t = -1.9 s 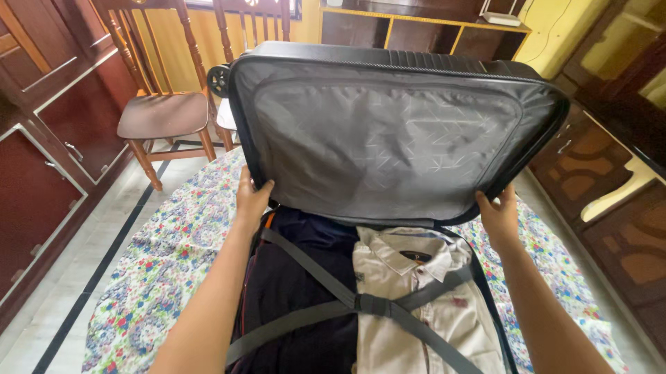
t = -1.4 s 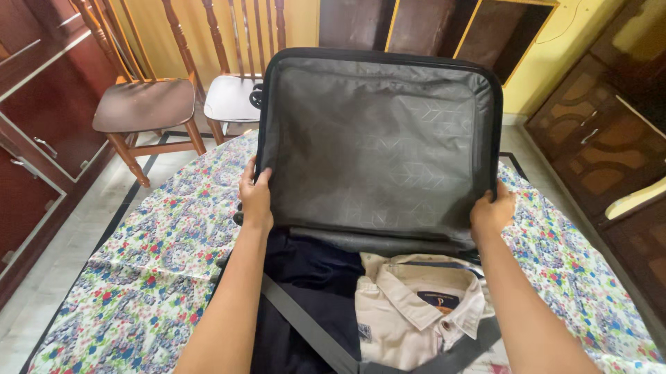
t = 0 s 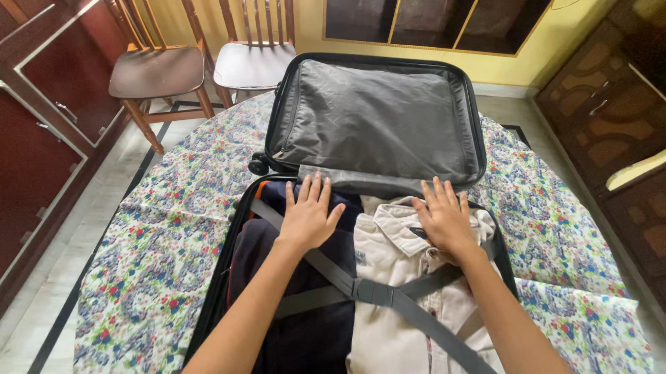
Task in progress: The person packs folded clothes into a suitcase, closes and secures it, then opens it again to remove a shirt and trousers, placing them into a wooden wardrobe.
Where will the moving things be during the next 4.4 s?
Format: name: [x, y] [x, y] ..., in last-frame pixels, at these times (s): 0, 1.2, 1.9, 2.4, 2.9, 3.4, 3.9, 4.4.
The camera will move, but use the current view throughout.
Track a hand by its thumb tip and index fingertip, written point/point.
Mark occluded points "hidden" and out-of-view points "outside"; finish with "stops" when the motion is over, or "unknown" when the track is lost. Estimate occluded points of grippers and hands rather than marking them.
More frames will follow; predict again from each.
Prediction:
grey buckle strap: [328, 275] [315, 284] [291, 312] [208, 257] [217, 373] [217, 373] [217, 373] hidden
grey buckle strap: [411, 301] [443, 312] [490, 333] [558, 304] outside outside outside hidden
folded beige button-up shirt: [421, 296] [421, 296] [421, 296] [421, 296] [421, 296] [453, 284] [426, 300] [415, 277]
left hand: [342, 207]/[326, 179] [362, 296]/[361, 273] [338, 274]/[330, 248] [179, 259]/[168, 257] [358, 295]/[365, 297] [392, 328]/[425, 330] [378, 312]/[386, 313] [365, 326]/[375, 318]
right hand: [416, 203]/[425, 182] [389, 298]/[395, 274] [442, 291]/[445, 276] [615, 297]/[605, 303] [437, 358]/[448, 310] [455, 364]/[441, 325] [494, 337]/[492, 300] [515, 273]/[461, 272]

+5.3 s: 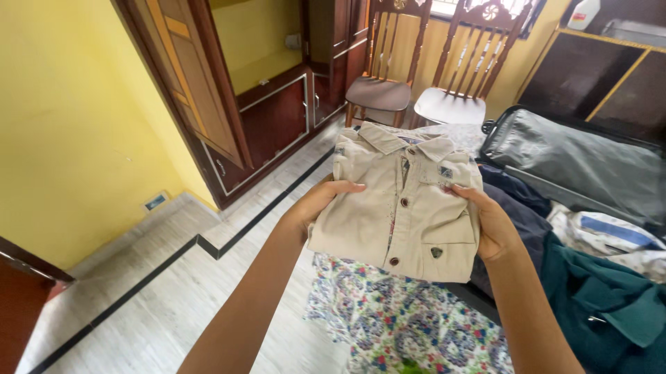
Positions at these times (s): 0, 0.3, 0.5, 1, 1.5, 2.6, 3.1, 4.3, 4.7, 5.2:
folded beige button-up shirt: [401, 204] [344, 163] [324, 141] [321, 75] [309, 26] outside outside outside outside outside
left hand: [363, 187]/[373, 186] [304, 143]/[317, 144] [284, 122]/[298, 128] [285, 58]/[296, 66] [277, 15]/[285, 14] outside outside outside outside outside
right hand: [457, 188]/[445, 183] [403, 149]/[392, 146] [383, 125]/[374, 124] [371, 61]/[363, 63] [353, 24]/[347, 25] outside outside outside outside outside

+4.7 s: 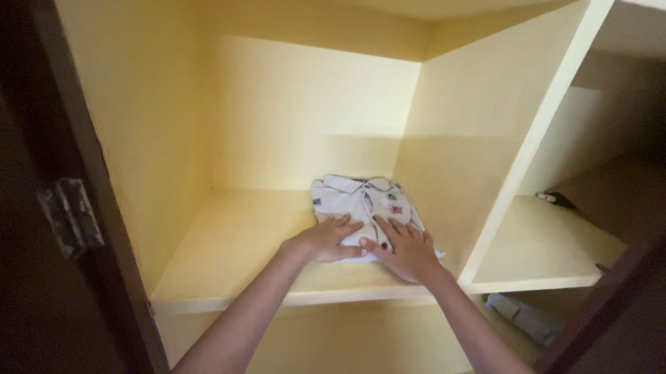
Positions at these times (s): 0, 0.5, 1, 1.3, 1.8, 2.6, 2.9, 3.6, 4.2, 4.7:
folded beige button-up shirt: [366, 216] [370, 280] stops
left hand: [366, 254]/[361, 221] [400, 254]/[386, 208] [491, 356]/[448, 264] outside/[525, 307] outside unknown
right hand: [364, 244]/[380, 215] [431, 267]/[450, 221] outside/[629, 313] outside unknown

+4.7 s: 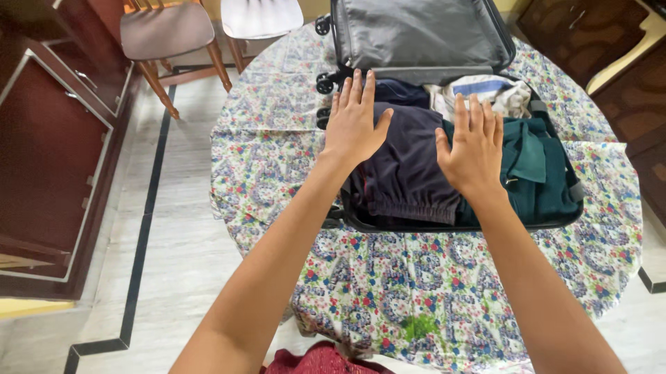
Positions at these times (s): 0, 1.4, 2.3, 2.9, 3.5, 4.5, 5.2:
folded dark navy trousers: [406, 164] [405, 165] [384, 128] [233, 100] [88, 72] outside outside
left hand: [389, 112]/[367, 70] [401, 142]/[410, 96] [327, 109]/[354, 111] [168, 93]/[198, 92] [11, 70]/[18, 71] outside outside
right hand: [438, 132]/[460, 96] [430, 164]/[432, 128] [416, 91]/[401, 89] [299, 65]/[284, 67] [165, 43]/[149, 44] outside outside

